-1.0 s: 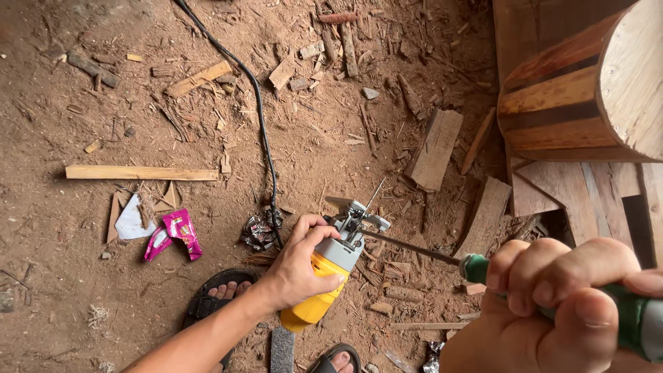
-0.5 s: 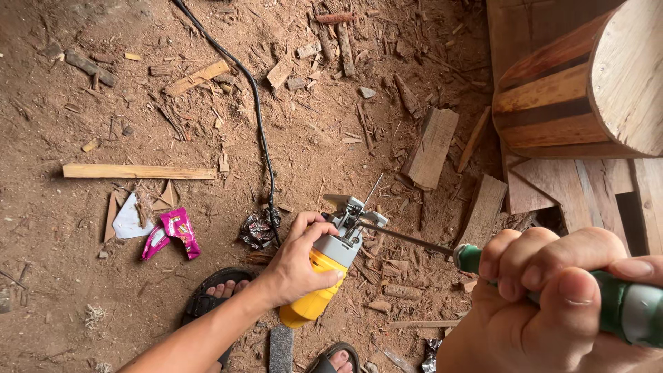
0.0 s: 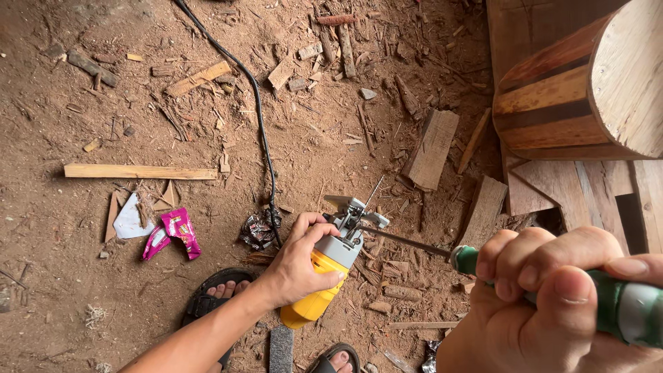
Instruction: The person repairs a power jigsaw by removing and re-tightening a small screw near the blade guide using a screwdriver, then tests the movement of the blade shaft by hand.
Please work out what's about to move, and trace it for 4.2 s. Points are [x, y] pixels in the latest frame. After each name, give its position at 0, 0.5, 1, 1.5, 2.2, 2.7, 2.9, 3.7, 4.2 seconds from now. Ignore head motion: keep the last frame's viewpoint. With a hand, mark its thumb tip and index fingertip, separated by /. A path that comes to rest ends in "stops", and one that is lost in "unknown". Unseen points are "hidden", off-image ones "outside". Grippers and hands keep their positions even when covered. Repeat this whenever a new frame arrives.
green-handled screwdriver: [466, 260] [464, 254] [464, 241] [459, 234] [456, 316] [406, 339] [396, 341] stops
left hand: [340, 279]/[335, 238] [340, 280]/[335, 239] [339, 278]/[336, 237] [337, 275]/[334, 235] [338, 271]/[333, 232] [347, 280]/[331, 231] [348, 267]/[328, 224] [348, 267]/[318, 216] [350, 265]/[313, 209]
right hand: [569, 276]/[599, 273] [556, 279]/[594, 260] [569, 293]/[597, 258] [557, 259]/[587, 235] outside/[592, 368] [360, 301]/[368, 293] [296, 323]/[313, 282] [275, 304]/[301, 273] [300, 303]/[309, 266]

